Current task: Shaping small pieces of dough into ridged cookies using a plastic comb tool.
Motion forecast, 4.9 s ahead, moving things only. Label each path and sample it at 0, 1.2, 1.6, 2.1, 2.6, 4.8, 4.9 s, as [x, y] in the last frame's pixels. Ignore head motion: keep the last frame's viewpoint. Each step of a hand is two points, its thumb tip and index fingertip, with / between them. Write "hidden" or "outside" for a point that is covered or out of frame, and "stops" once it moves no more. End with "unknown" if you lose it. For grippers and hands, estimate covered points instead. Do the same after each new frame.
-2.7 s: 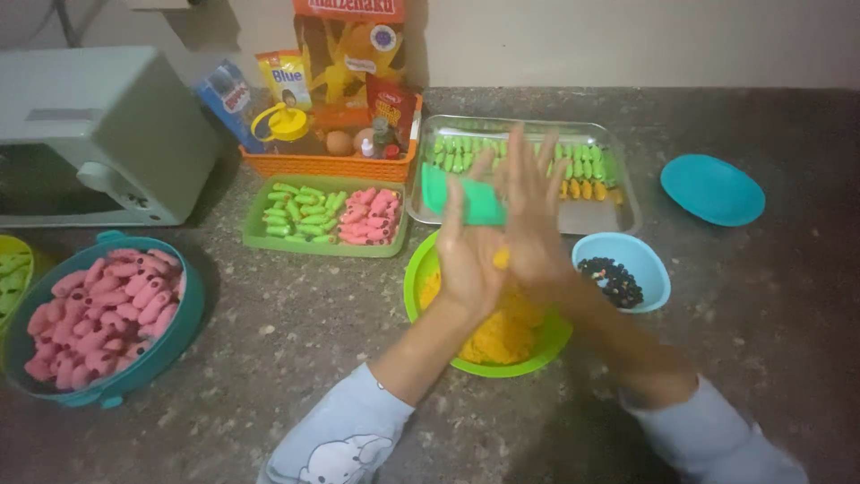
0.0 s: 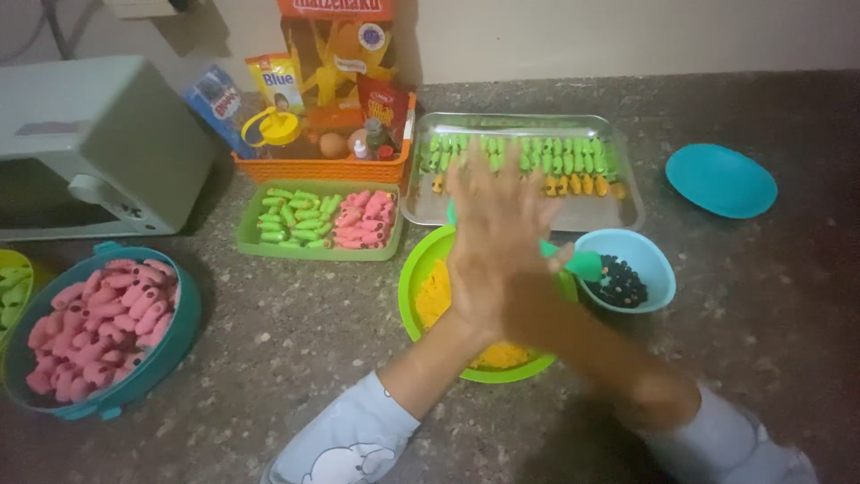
green plastic comb: [544, 250] [500, 227] [500, 227] [491, 225] [492, 226] [504, 235] [498, 230]
small piece of orange dough: hidden [495, 267] [497, 265] [509, 271] [499, 256] [515, 277] [512, 272]
left hand: [451, 203]/[495, 166] [445, 194]/[521, 183] [445, 196]/[525, 180] [431, 196]/[507, 176] [435, 200]/[507, 177] [474, 214]/[526, 217] [468, 203]/[525, 203]
right hand: [458, 224]/[469, 163] [518, 274]/[510, 264] [523, 282]/[510, 272] [526, 274]/[523, 271] [533, 258]/[519, 250] [500, 234]/[498, 153] [515, 254]/[510, 200]

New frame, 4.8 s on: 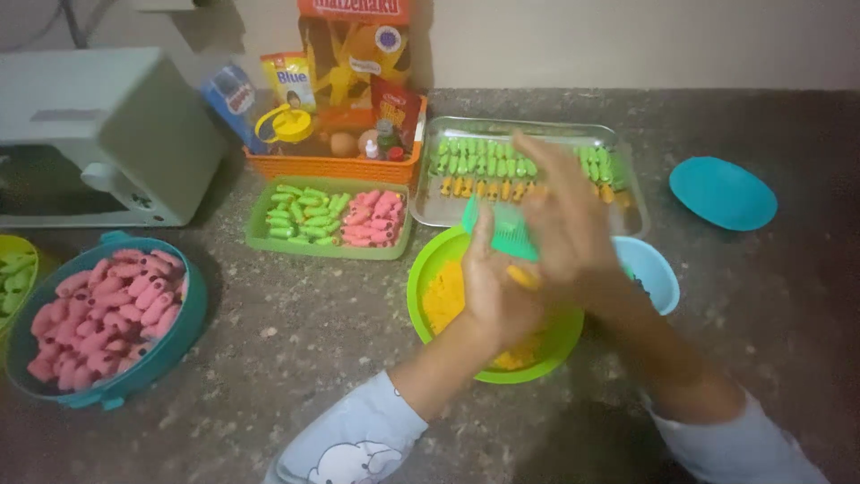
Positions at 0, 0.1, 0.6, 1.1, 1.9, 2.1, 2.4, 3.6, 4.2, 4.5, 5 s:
green plastic comb: [511, 237] [505, 231] [499, 227] [493, 223] [497, 237] [514, 244] [511, 247] [473, 256] [479, 260] [473, 260] [494, 264]
small piece of orange dough: [523, 277] [518, 273] [517, 259] [505, 257] [526, 280] [532, 287] [522, 288] [476, 294] [481, 302] stops
left hand: [482, 214]/[533, 219] [477, 203]/[533, 205] [462, 200]/[528, 195] [448, 192]/[514, 184] [483, 191]/[534, 186] [481, 207]/[538, 199] [464, 219]/[547, 217] [426, 233]/[495, 217] [426, 236]/[495, 217] [420, 237]/[490, 215] [447, 231]/[481, 220]
right hand: [512, 233]/[511, 154] [523, 255]/[519, 201] [514, 272]/[519, 241] [505, 262]/[515, 243] [507, 193]/[507, 157] [518, 225]/[518, 211] [513, 299]/[513, 284] [489, 300]/[477, 280] [504, 310]/[493, 295] [502, 294]/[486, 270] [450, 239]/[443, 191]

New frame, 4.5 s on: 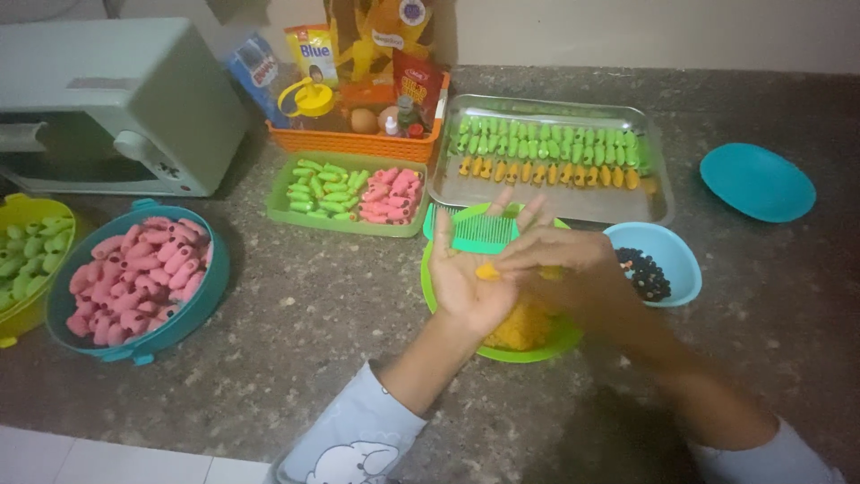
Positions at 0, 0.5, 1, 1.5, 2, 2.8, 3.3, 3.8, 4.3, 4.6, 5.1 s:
green plastic comb: [488, 234] [508, 237] [514, 244] [495, 239] [504, 241] [521, 257] [519, 255] [516, 251] [499, 253] [513, 259] [508, 255]
small piece of orange dough: [488, 272] [490, 274] [492, 277] [495, 279] [505, 287] [516, 302] [511, 292] [510, 291] [515, 273] [519, 263] [516, 249]
left hand: [437, 209]/[508, 190] [463, 203]/[497, 192] [456, 200]/[482, 194] [441, 208]/[530, 204] [470, 218]/[544, 218] [496, 217]/[548, 256] [477, 220]/[539, 240] [467, 220]/[518, 232] [481, 224]/[514, 217] [503, 233]/[557, 232] [503, 224]/[568, 232]
right hand: [514, 265]/[499, 241] [466, 211]/[461, 161] [472, 195]/[467, 151] [491, 285]/[494, 260] [523, 303]/[505, 273] [516, 330]/[527, 294] [516, 293]/[507, 263] [499, 263]/[493, 242] [493, 214]/[497, 184] [518, 181]/[525, 172] [513, 191]/[513, 174]

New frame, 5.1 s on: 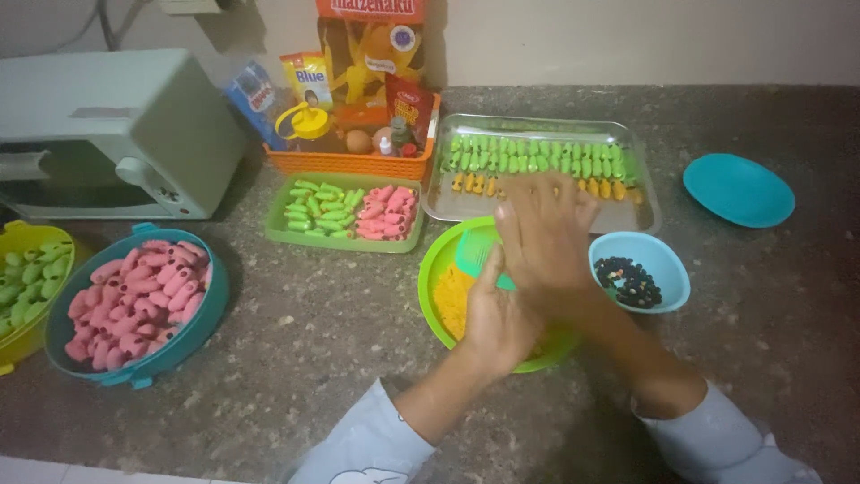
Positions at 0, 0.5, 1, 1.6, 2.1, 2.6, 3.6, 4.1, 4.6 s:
green plastic comb: [503, 269] [508, 262] [487, 250] [509, 230] [526, 240] [518, 236] [529, 245] [526, 245] [541, 263]
small piece of orange dough: [510, 262] [506, 248] [487, 246] [512, 237] [531, 230] [528, 228] [533, 236] [539, 241] [537, 249]
left hand: [496, 239]/[559, 244] [489, 234]/[531, 221] [461, 226]/[491, 220] [516, 205]/[566, 221] [518, 222]/[568, 240] [506, 191]/[559, 198] [508, 217]/[538, 257] [524, 197]/[558, 237] [524, 222]/[575, 225]
right hand: [504, 206]/[504, 191] [524, 195]/[512, 176] [480, 254]/[474, 239] [523, 181]/[519, 176] [557, 176]/[546, 160] [538, 235]/[544, 224] [533, 248]/[551, 215] [536, 249]/[542, 229] [598, 233]/[599, 208]

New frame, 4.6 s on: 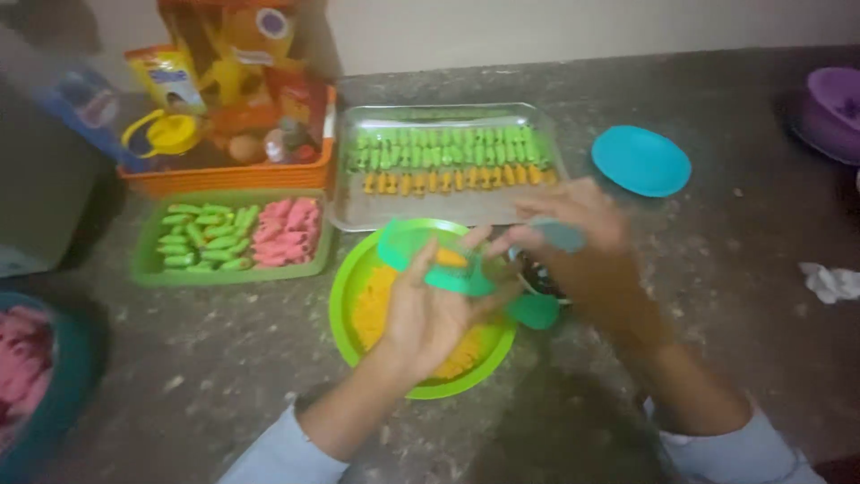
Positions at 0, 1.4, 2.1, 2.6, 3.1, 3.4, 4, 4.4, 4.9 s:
green plastic comb: [458, 273] [468, 285] [474, 289] [475, 292] [476, 293] stops
small piece of orange dough: [451, 258] [461, 271] [467, 276] [470, 279] [472, 279] [473, 282] stops
left hand: [433, 231]/[489, 225] [449, 253]/[498, 255] [460, 256]/[512, 257] [460, 260]/[509, 263] [463, 262]/[513, 265] [465, 262]/[515, 266] [466, 260]/[507, 267] [478, 268]/[501, 256] [469, 264]/[492, 265]
right hand: [511, 234]/[509, 206] [533, 272]/[533, 262] [534, 262]/[533, 255] [531, 277]/[529, 261] [534, 277]/[529, 265] [534, 275]/[532, 264] [486, 269]/[498, 266] [486, 275]/[485, 284] [508, 269]/[489, 265]

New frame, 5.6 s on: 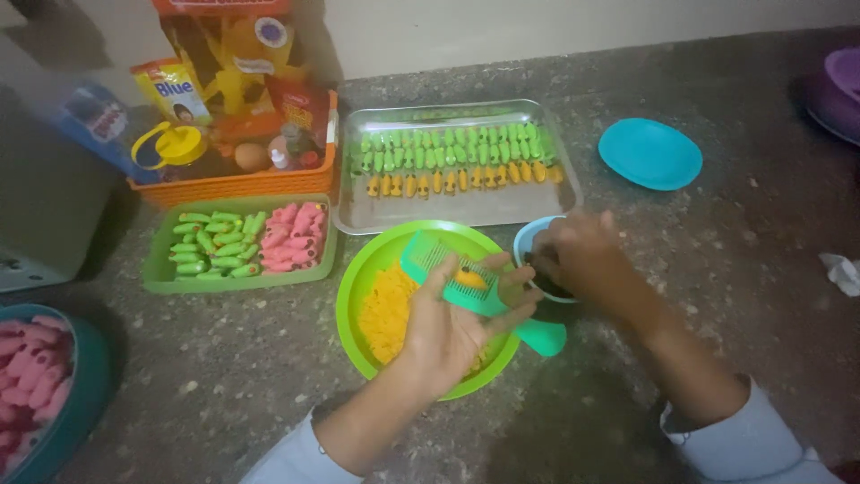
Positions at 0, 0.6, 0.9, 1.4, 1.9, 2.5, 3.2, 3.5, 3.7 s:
green plastic comb: [477, 290] [456, 284] [452, 281] [457, 283] [451, 283] [450, 280] stops
left hand: [454, 259]/[506, 258] [462, 264]/[496, 266] [469, 267]/[491, 270] [469, 268]/[497, 267] [460, 265]/[487, 273] [457, 259]/[500, 242] [455, 260]/[501, 244] [463, 263]/[495, 246] [454, 257]/[497, 244]
right hand: [535, 261]/[546, 248] [470, 299]/[470, 286] [470, 300]/[472, 300] [487, 282]/[478, 280] [475, 284]/[471, 269] [474, 291]/[474, 264] [477, 292]/[476, 264] [487, 297]/[488, 265] [484, 291]/[480, 268]

